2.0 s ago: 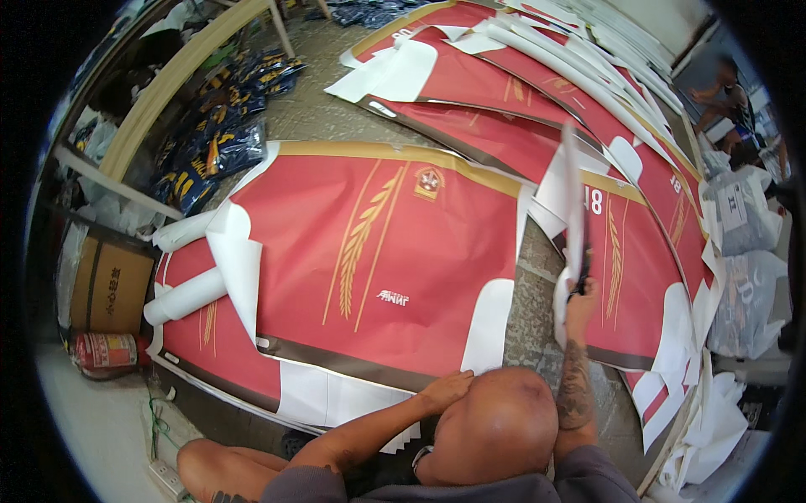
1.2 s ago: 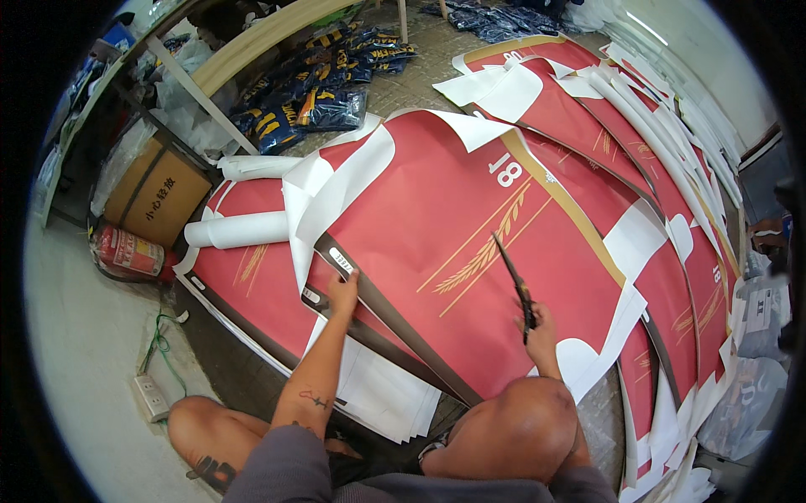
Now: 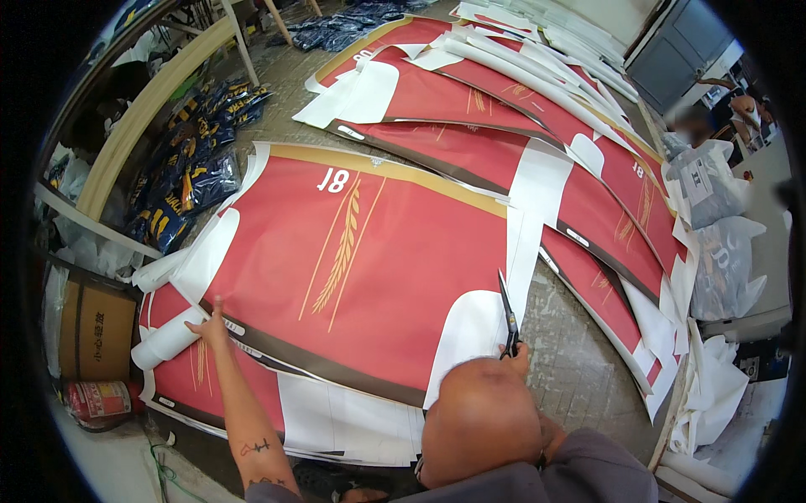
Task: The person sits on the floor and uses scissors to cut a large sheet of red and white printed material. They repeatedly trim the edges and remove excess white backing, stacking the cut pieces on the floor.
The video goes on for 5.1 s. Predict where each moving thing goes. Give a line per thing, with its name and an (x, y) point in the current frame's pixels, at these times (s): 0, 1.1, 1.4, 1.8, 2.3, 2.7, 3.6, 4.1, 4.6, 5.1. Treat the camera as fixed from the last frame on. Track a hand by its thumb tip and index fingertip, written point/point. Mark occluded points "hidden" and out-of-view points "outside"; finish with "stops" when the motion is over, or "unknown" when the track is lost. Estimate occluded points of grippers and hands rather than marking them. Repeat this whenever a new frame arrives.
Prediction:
black scissors: (509, 319) hidden hidden (511, 305) (508, 304) (470, 309) (453, 230) (596, 271) (591, 177) (551, 128)
red number 18 panel: (365, 264) (334, 291) (340, 289) (330, 319) (330, 302) (286, 284) (290, 293) (286, 283) (362, 259) (464, 329)
left hand: (209, 306)/(204, 310) (235, 343)/(207, 357) (235, 340)/(241, 356) (230, 393)/(232, 397) (229, 370)/(234, 367) (142, 264)/(124, 263) (220, 271)/(198, 272) (462, 327)/(473, 311) (468, 348)/(477, 316) (502, 342)/(496, 317)
right hand: (502, 347)/(516, 346) (486, 397)/(490, 393) (485, 418)/(487, 414) (490, 369)/(493, 368) (493, 324)/(500, 325) (455, 336)/(466, 330) (473, 247)/(477, 252) (608, 310)/(610, 310) (597, 204)/(601, 204) (559, 147)/(563, 143)

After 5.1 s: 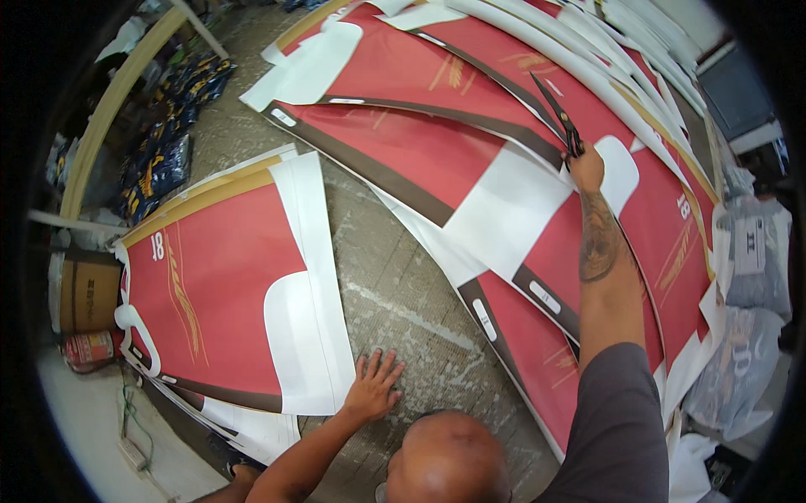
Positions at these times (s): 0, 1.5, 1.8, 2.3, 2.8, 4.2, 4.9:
black scissors: (563, 122) (569, 337) (515, 354) (435, 380) (441, 321) (272, 282) (450, 236)
red number 18 jersey sheet: (598, 145) (397, 278) (371, 278) (354, 308) (337, 353) (164, 446) (164, 446)
red number 18 panel: hidden hidden hidden hidden hidden (299, 432) (296, 325)
left hand: (398, 393)/(401, 364) (297, 283)/(282, 277) (257, 326)/(249, 323) (391, 357)/(402, 340) (390, 405)/(387, 399) (384, 392)/(359, 375) (251, 346)/(250, 348)
right hand: (568, 151)/(577, 146) (545, 345)/(541, 353) (495, 382)/(496, 383) (427, 433)/(421, 435) (436, 338)/(420, 337) (297, 335)/(296, 326) (445, 278)/(453, 270)

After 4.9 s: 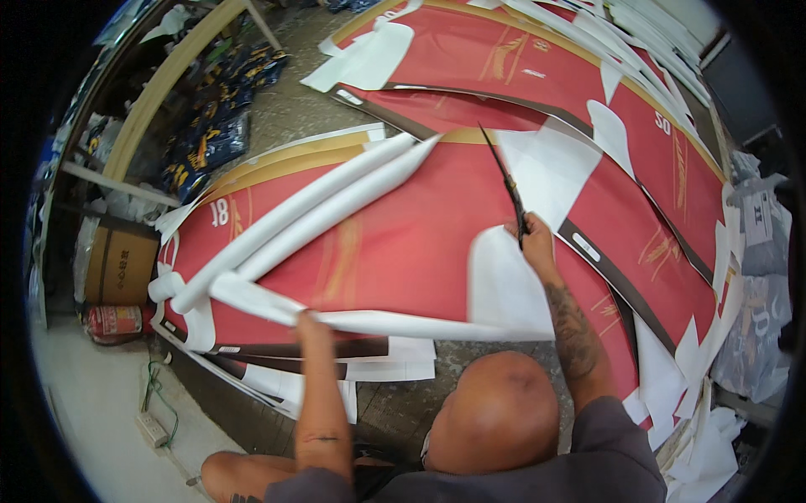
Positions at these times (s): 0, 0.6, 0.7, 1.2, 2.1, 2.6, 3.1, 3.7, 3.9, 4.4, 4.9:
black scissors: (510, 189) (544, 104) (544, 97) (531, 286) (537, 311) (575, 167) (570, 262) (527, 292) (548, 281) (363, 212) (514, 191)
red number 18 panel: (390, 245) (351, 228) (351, 228) (351, 228) (351, 228) (351, 228) (351, 228) hidden hidden hidden hidden
red number 20 jersey sheet: (573, 82) (573, 87) (569, 83) (541, 180) (542, 214) (450, 203) (439, 201) (333, 254) (326, 269) (254, 320) (254, 320)
red number 20 panel: hidden hidden hidden hidden hidden (639, 277) (632, 261) (622, 260) (623, 261) (419, 220) (340, 238)
left hand: (306, 309)/(304, 312) (380, 335)/(370, 313) (420, 331)/(418, 307) (477, 264)/(478, 261) (514, 309)/(508, 308) (484, 357)/(482, 356) (358, 229)/(327, 188) (214, 303)/(199, 320) (224, 333)/(202, 336) (422, 330)/(382, 321) (263, 297)/(242, 316)
right hand: (507, 224)/(512, 219) (569, 117)/(567, 111) (570, 117)/(568, 110) (527, 336)/(527, 325) (537, 335)/(519, 340) (568, 180)/(557, 177) (559, 293)/(573, 283) (533, 318)/(543, 304) (553, 305)/(558, 298) (367, 265)/(372, 259) (531, 216)/(535, 210)

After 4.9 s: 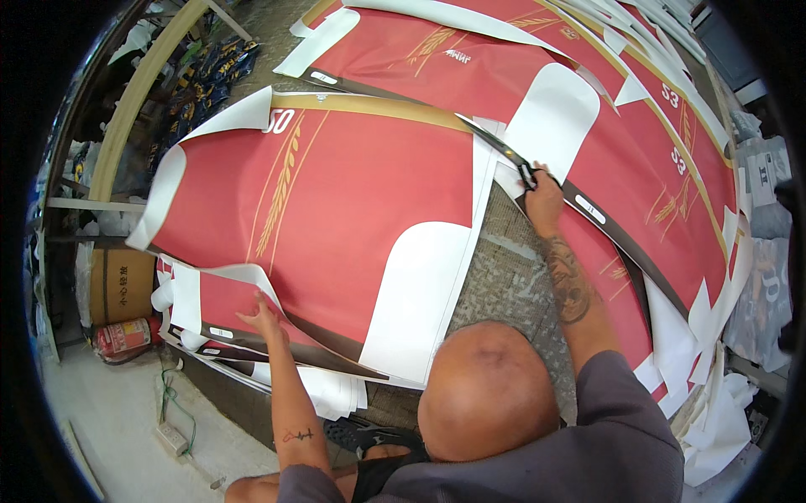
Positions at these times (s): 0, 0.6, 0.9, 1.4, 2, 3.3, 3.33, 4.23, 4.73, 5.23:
black scissors: (509, 153) (531, 126) (548, 294) (644, 356) (726, 214) (512, 296) (510, 297) (509, 127) (504, 231) (351, 224)
red number 20 panel: (334, 220) (316, 242) (268, 348) stops
red number 22 jersey sheet: (529, 101) (535, 105) (522, 151) (533, 155) (458, 142) (463, 189) (462, 187) (360, 210) (335, 202) (335, 202)
red number 22 panel: hidden hidden hidden hidden hidden hidden hidden (612, 220) (614, 213) (403, 162)
left hand: (262, 291)/(244, 313) (272, 336)/(253, 340) (457, 257)/(442, 238) (449, 143)/(445, 144) (371, 198)/(375, 197) (487, 284)/(485, 291) (488, 282)/(486, 290) (469, 350)/(463, 350) (489, 345)/(496, 357) (421, 256)/(412, 248)
right hand: (530, 178)/(534, 172) (543, 167)/(547, 164) (537, 341)/(541, 340) (647, 341)/(635, 340) (700, 193)/(706, 191) (557, 373)/(543, 371) (553, 369)/(538, 367) (503, 157)/(500, 160) (530, 258)/(536, 244) (383, 268)/(391, 261)

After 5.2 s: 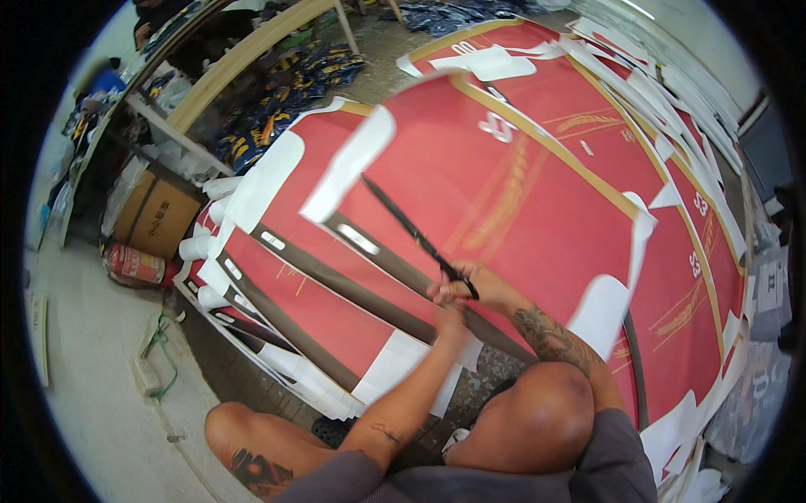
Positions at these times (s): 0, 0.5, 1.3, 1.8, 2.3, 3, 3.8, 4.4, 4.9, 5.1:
black scissors: (426, 244) (554, 256) (617, 230) (599, 401) (592, 445) (580, 417) (555, 365) (612, 284) (594, 317) (557, 362)
red number 22 panel: (491, 207) (396, 230) (376, 253) (337, 267) stops
red number 23 jersey sheet: (630, 189) (630, 189) (619, 206) (609, 281) (633, 302) (578, 265) (586, 262) (512, 244) (496, 236) (490, 241)
left hand: (460, 295)/(454, 287) (315, 283)/(309, 285) (282, 294)/(271, 299) (534, 338)/(529, 303) (556, 263)/(551, 245) (447, 253)/(453, 251) (557, 338)/(553, 340) (541, 379)/(534, 382) (511, 363)/(504, 373) (513, 381)/(505, 397)
right hand: (441, 288)/(447, 285) (559, 288)/(561, 280) (621, 263)/(623, 260) (584, 419)/(585, 423) (577, 442)/(571, 445) (559, 446)/(546, 448) (555, 408)/(536, 409) (612, 288)/(593, 288) (570, 342)/(592, 339) (551, 383)/(571, 379)

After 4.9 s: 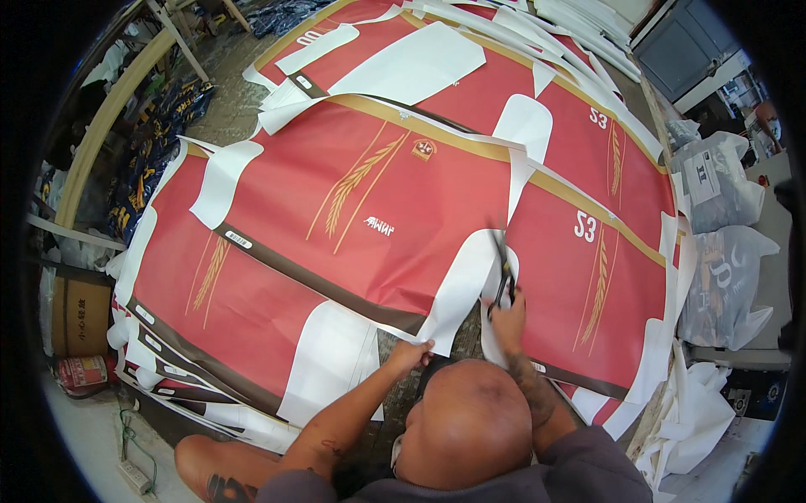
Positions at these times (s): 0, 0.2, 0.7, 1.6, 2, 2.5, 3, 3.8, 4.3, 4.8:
black scissors: (505, 267) (484, 323) (531, 192) (515, 211) (494, 134) (491, 145) (476, 108) (487, 356) (470, 323) (475, 186)
red number 23 jersey sheet: (371, 220) (365, 228) (355, 226) (230, 184) (322, 215) (405, 245) (370, 282) hidden hidden hidden
red number 23 panel: (586, 289) (580, 286) (577, 241) (399, 210) (300, 234) (254, 278) (245, 288) (223, 300) stops
red number 23 jersey sheet: (523, 113) (523, 113) (523, 113) (523, 113) (510, 115) (496, 113) (483, 103) (443, 203) (441, 213) (408, 252)
left hand: (433, 342)/(430, 353) (441, 359)/(439, 377) (485, 344)/(487, 325) (294, 259)/(293, 263) (154, 290)/(153, 285) (211, 380)/(206, 379) (211, 391)/(189, 389) (434, 284)/(432, 287) (456, 304)/(449, 310) (433, 400)/(428, 398)
right hand: (487, 300)/(512, 289) (484, 346)/(505, 334) (516, 234)/(522, 225) (510, 242)/(516, 241) (506, 157)/(513, 150) (506, 159)/(511, 149) (497, 130)/(497, 119) (487, 415)/(487, 415) (477, 367)/(462, 374) (474, 189)/(462, 192)

